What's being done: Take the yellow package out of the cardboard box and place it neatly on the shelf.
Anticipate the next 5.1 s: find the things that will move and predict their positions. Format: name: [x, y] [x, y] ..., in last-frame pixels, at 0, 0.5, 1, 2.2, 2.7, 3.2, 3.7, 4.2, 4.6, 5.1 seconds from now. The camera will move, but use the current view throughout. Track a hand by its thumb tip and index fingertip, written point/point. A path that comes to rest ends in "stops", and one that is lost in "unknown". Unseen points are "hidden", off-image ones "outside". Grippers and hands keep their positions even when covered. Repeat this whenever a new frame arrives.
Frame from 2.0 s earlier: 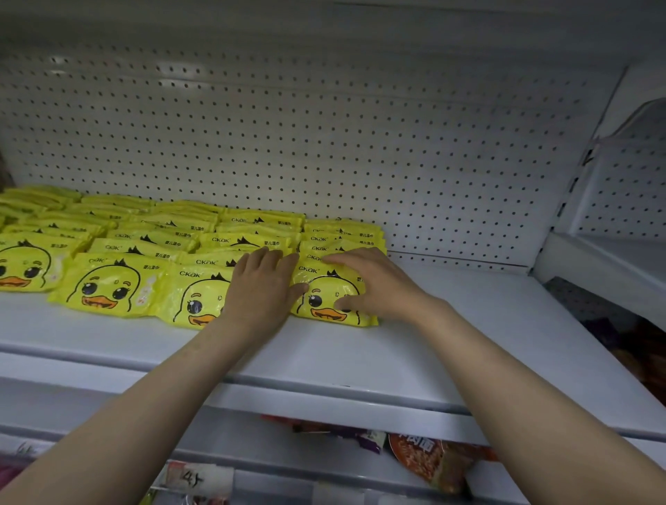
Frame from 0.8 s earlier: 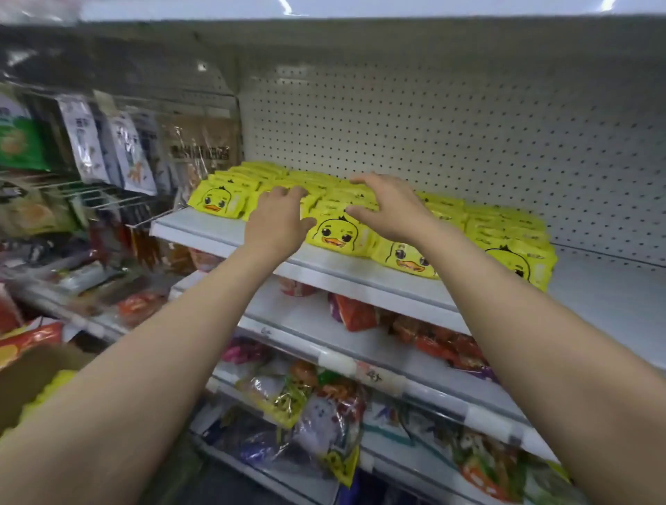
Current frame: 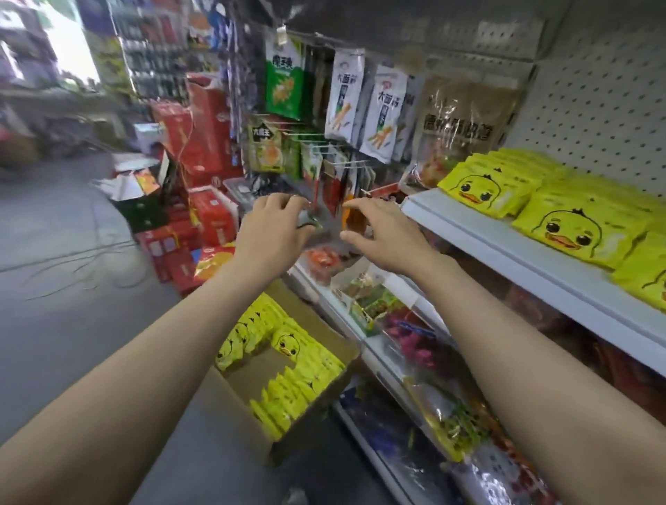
yellow duck wipes pack: [229, 351] [229, 351] [229, 355] [240, 356] [297, 353] [487, 409] outside outside outside outside
yellow duck wipes pack: hidden hidden hidden [271, 309] [336, 297] [624, 373] outside hidden outside outside
left hand: [310, 228]/[304, 202] [257, 238]/[252, 227] [233, 315]/[235, 309] [238, 319]/[236, 322] [290, 333]/[301, 319] [462, 407]/[488, 390] outside outside outside outside
right hand: [342, 229]/[345, 203] [279, 238]/[283, 226] [254, 309]/[261, 307] [278, 303]/[282, 303] [334, 300]/[344, 303] [620, 389]/[642, 384] outside unknown

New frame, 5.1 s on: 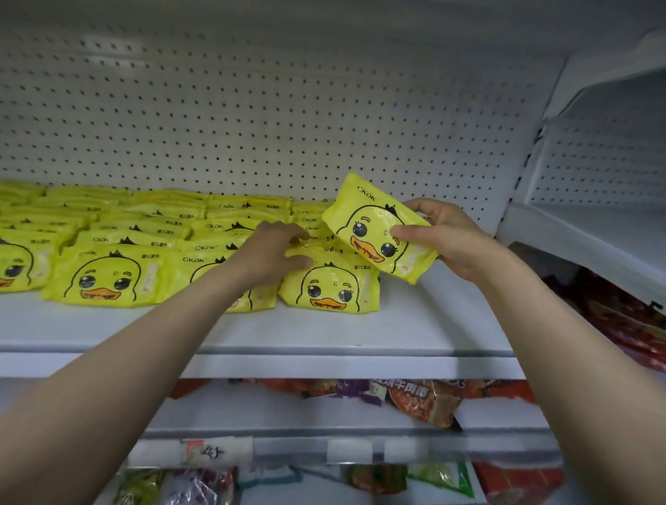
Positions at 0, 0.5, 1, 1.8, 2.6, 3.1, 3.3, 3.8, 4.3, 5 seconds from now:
yellow duck wipes pack: [380, 228] [333, 296] [328, 300] [341, 297] stops
left hand: [313, 263]/[307, 239] [311, 307]/[316, 253] [310, 324]/[317, 259] [242, 306]/[239, 246] unknown
right hand: [392, 235]/[393, 218] [336, 295]/[331, 269] [328, 320]/[322, 263] [280, 278]/[272, 234] outside outside outside outside outside outside

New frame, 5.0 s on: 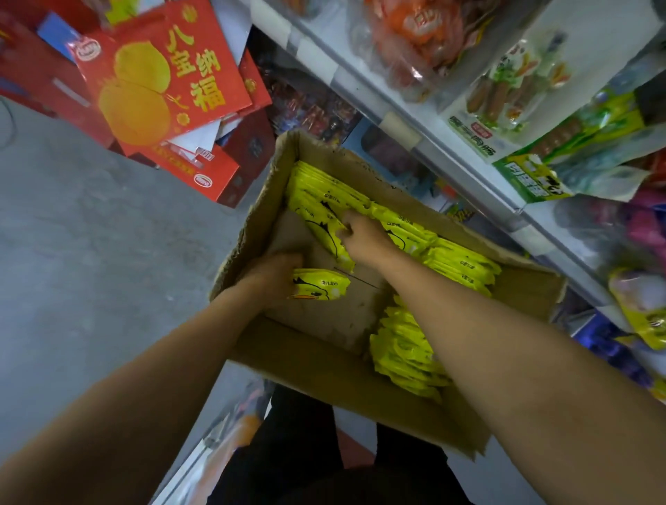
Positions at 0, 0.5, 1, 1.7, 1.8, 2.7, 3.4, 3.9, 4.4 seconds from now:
yellow duck wipes pack: [317, 284] [404, 373] outside hidden hidden hidden hidden hidden hidden
yellow duck wipes pack: [326, 229] [491, 288] hidden hidden hidden hidden hidden hidden hidden
left hand: [296, 285]/[299, 268] [406, 383]/[406, 337] outside unknown
right hand: [339, 230]/[343, 232] [536, 280]/[522, 287] unknown

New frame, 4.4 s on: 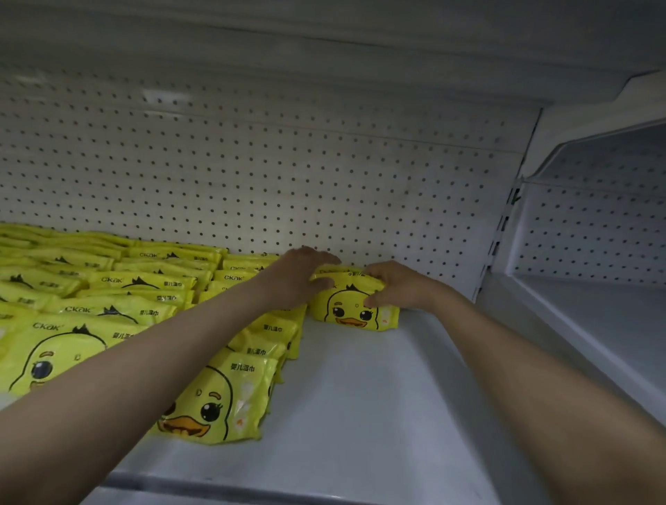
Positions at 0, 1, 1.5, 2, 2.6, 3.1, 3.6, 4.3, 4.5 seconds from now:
left hand: [332, 279]/[339, 257] [328, 309]/[327, 273] [220, 293]/[220, 251] outside unknown
right hand: [365, 305]/[360, 289] [352, 298]/[354, 267] [266, 272]/[269, 237] outside unknown

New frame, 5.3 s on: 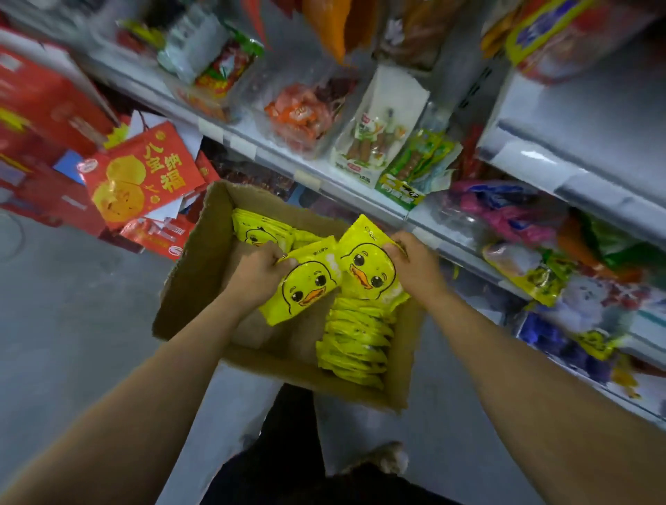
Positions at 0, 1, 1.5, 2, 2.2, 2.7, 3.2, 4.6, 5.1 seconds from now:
yellow duck wipes pack: [302, 282] outside outside outside outside outside outside hidden hidden
left hand: [294, 260]/[282, 266] outside unknown

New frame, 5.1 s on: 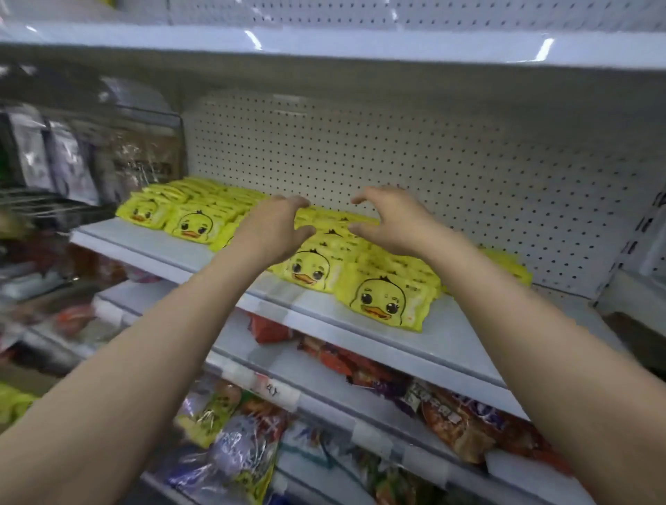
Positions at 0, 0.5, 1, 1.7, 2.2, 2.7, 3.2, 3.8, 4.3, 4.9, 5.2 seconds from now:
left hand: [314, 229]/[306, 202] outside outside outside outside outside outside outside outside outside outside
right hand: [349, 227]/[353, 200] [48, 262]/[67, 228] outside outside outside/[2, 389] outside/[5, 387] outside outside outside outside outside

